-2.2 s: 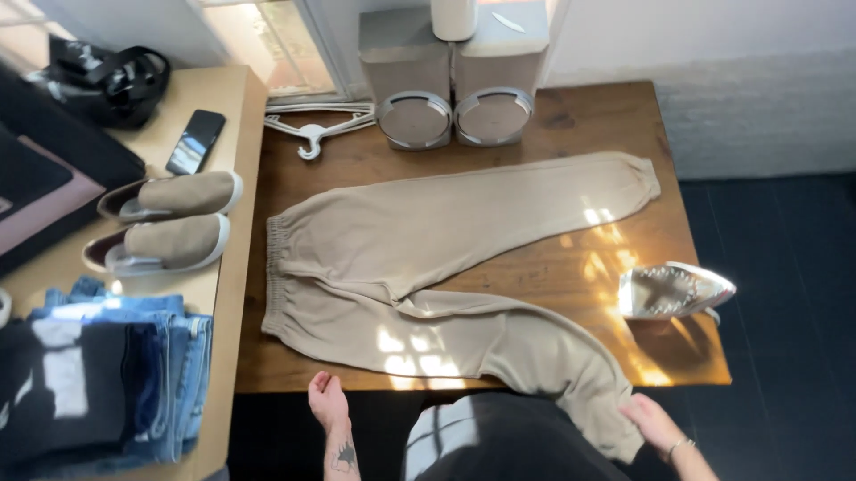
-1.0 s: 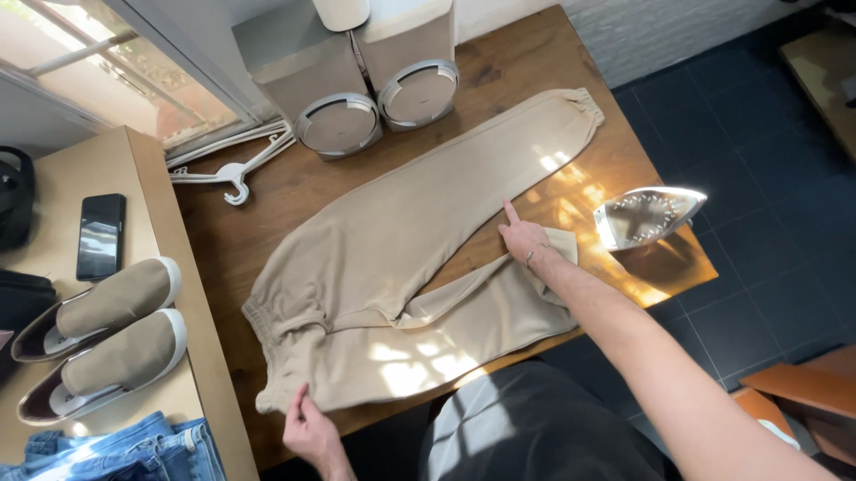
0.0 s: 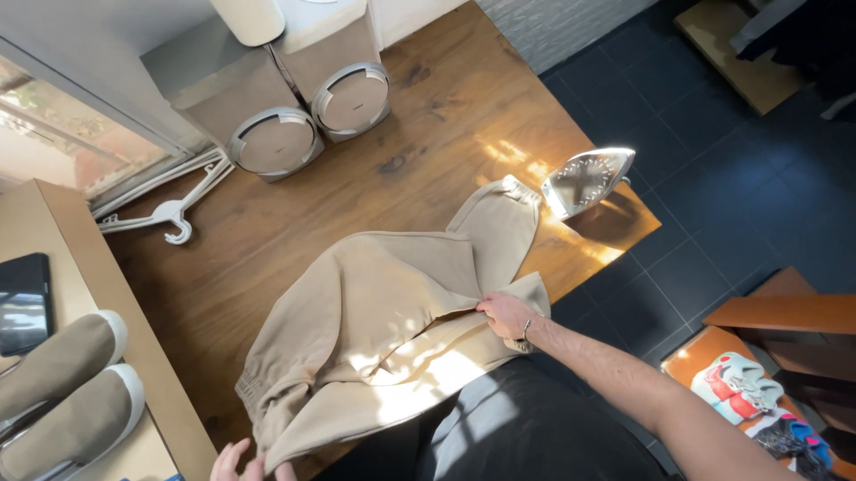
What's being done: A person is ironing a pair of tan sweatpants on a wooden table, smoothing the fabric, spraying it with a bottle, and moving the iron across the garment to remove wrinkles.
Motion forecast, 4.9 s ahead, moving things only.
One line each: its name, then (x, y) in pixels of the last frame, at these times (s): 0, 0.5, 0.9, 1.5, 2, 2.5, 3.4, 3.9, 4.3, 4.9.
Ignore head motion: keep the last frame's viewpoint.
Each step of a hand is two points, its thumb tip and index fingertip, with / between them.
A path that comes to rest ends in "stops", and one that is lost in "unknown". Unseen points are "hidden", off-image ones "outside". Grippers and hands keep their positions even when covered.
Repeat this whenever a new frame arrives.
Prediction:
tan sweatpants: (401, 314) (408, 344) (386, 347) (366, 277) (364, 253) (373, 266) (364, 273) (374, 280) (361, 292) (366, 286)
left hand: (278, 456)/(267, 462) (279, 441)/(269, 434) (215, 381)/(220, 386) (163, 262)/(168, 267) (254, 365)/(225, 371) (272, 336)/(270, 337) (213, 376)/(197, 371) (269, 404)/(268, 411) (241, 469)/outside (277, 449)/(248, 466)
right hand: (488, 319)/(477, 310) (560, 337)/(549, 333) (627, 272)/(610, 209) (547, 48)/(561, 57) (484, 226)/(482, 208) (555, 291)/(524, 253) (614, 286)/(589, 266) (581, 259)/(586, 243) (586, 263)/(591, 240) (541, 274)/(543, 250)

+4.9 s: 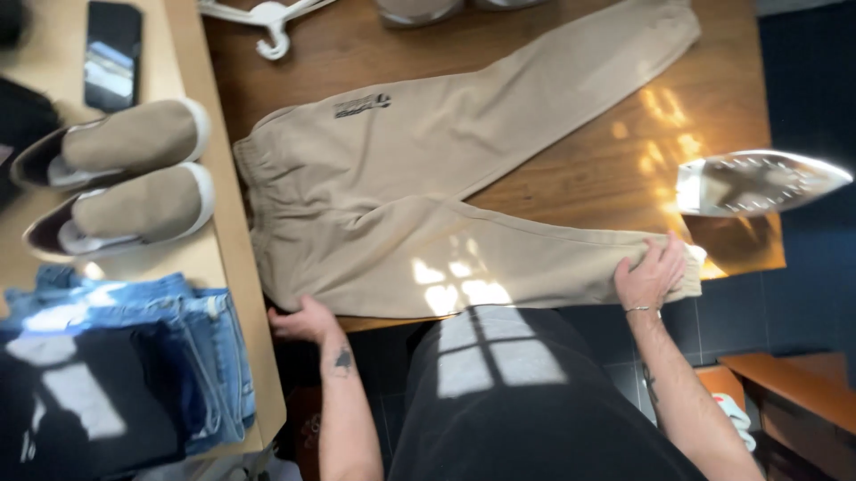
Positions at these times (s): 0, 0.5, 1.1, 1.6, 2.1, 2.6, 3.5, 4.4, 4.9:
tan sweatpants: (441, 194) (447, 183) (431, 199) (431, 180) (430, 175) (447, 169) stops
left hand: (305, 305)/(276, 308) (424, 242)/(431, 210) (413, 243)/(419, 235) (338, 159)/(311, 144) (321, 138)/(295, 121) (352, 171)/(320, 151) (349, 157)/(311, 143) (345, 167)/(309, 147) (369, 183)/(339, 158)
right hand: (625, 262)/(645, 241) (500, 243)/(494, 229) (552, 143)/(553, 127) (589, 93)/(630, 68) (603, 73)/(655, 46) (595, 92)/(643, 66) (628, 47)/(674, 22) (558, 83)/(598, 50) (522, 166)/(543, 127)

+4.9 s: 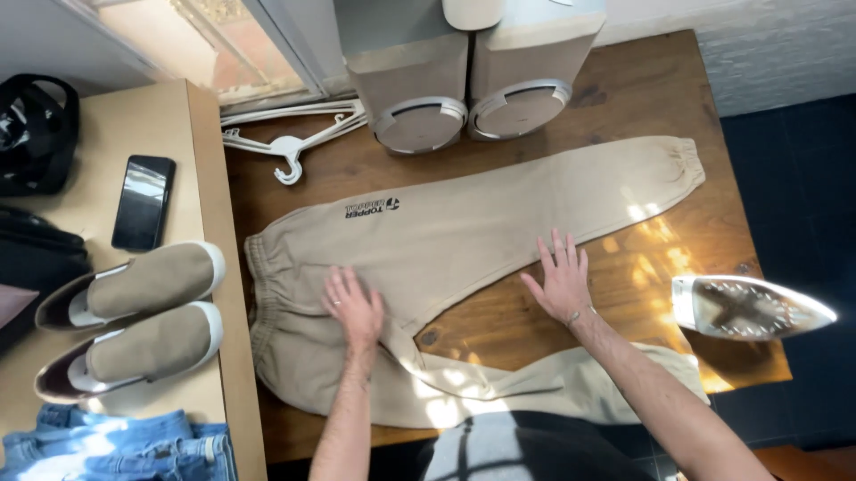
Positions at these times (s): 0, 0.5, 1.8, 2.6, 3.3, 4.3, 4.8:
tan sweatpants: (441, 274) (445, 290) (448, 292) (457, 290) (446, 286) (411, 286) (411, 286)
red and white steam iron: (749, 309) (749, 309) (746, 315) (815, 324) outside (369, 311) (343, 283)
left hand: (375, 293)/(347, 271) (488, 423)/(498, 396) (534, 418)/(537, 412) (558, 417)/(550, 389) (561, 399)/(558, 387) (370, 335)/(369, 322) (318, 299)/(315, 293)
right hand: (522, 279)/(540, 243) (573, 411)/(598, 382) (768, 344)/(796, 321) (810, 344)/(813, 317) outside (367, 312)/(381, 276) (341, 284)/(351, 258)

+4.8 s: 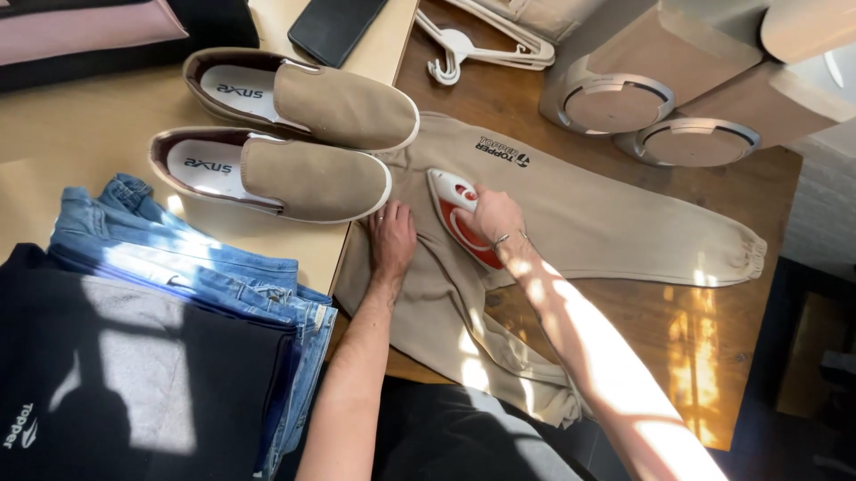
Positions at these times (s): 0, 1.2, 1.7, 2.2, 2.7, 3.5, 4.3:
red and white steam iron: (467, 216) outside (514, 256) (452, 205) (463, 192) (544, 230) (574, 233)
left hand: (412, 218)/(411, 210) (418, 226)/(417, 221) (408, 229)/(407, 221) (407, 221)/(394, 193) (405, 223)/(391, 183) (407, 229)/(393, 189) (456, 235)/(458, 206)
right hand: (455, 216)/(469, 195) outside (520, 272)/(534, 241) (444, 203)/(459, 187) (453, 188)/(472, 175) (538, 223)/(556, 213) (575, 220)/(592, 217)

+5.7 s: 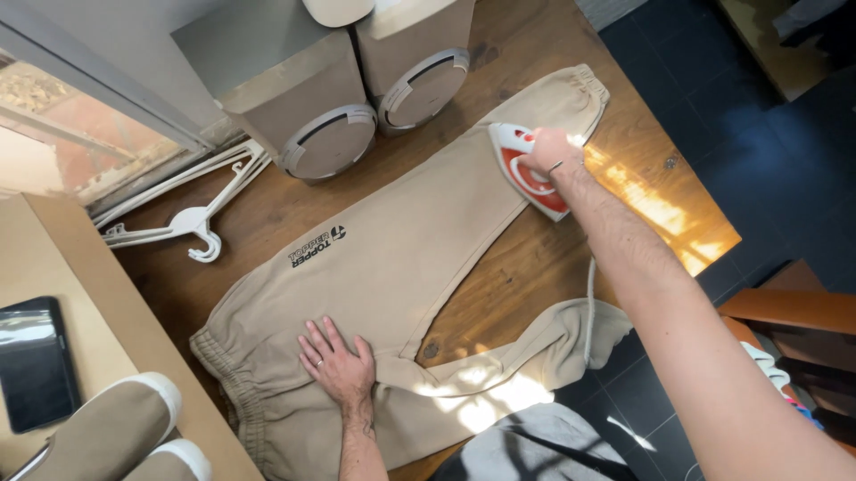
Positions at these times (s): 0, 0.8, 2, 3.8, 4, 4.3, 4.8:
red and white steam iron: (527, 168) (500, 183) (587, 119) (716, 334) (659, 348) (484, 394) (355, 337)
left hand: (355, 340)/(323, 320) (412, 283)/(381, 265) (417, 274)/(381, 257) (485, 379)/(481, 356) (429, 369)/(409, 356) (385, 380)/(368, 364) (390, 387)/(374, 367)
right hand: (518, 162)/(537, 149) (490, 187)/(498, 167) (587, 115)/(593, 103) (715, 334)/(735, 307) (667, 363)/(664, 320) (498, 409)/(474, 354) (344, 342)/(340, 315)

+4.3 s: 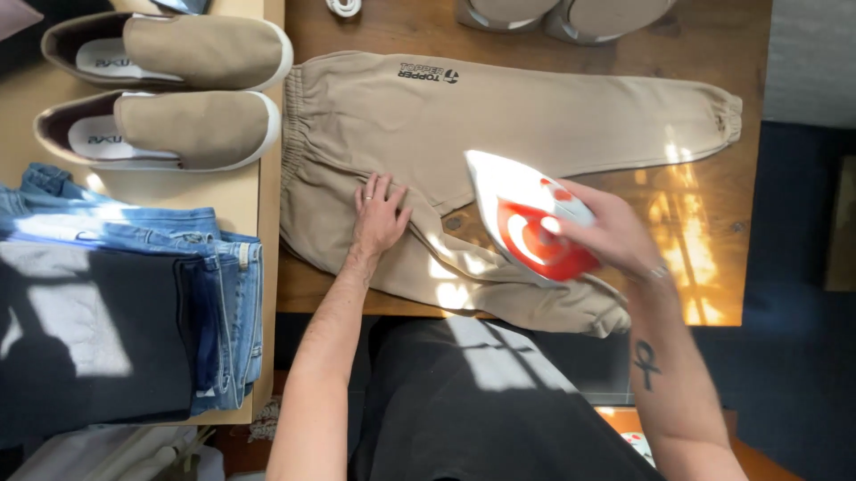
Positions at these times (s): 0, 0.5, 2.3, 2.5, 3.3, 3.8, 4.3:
tan sweatpants: (461, 180) (461, 180) (461, 180) (489, 187) (511, 171) (483, 144) (474, 153)
red and white steam iron: (530, 219) (420, 149) outside (839, 338) (664, 378) (451, 149) (455, 151)
left hand: (409, 208)/(404, 188) (410, 215)/(407, 192) (656, 258)/(661, 238) (593, 283)/(589, 254) (522, 239)/(537, 212) (391, 185)/(389, 167) (424, 219)/(428, 208)
right hand: (538, 231)/(542, 188) (411, 144)/(420, 124) outside (848, 348)/(849, 344) (674, 391)/(675, 364) (449, 158)/(456, 122) (449, 156)/(453, 129)

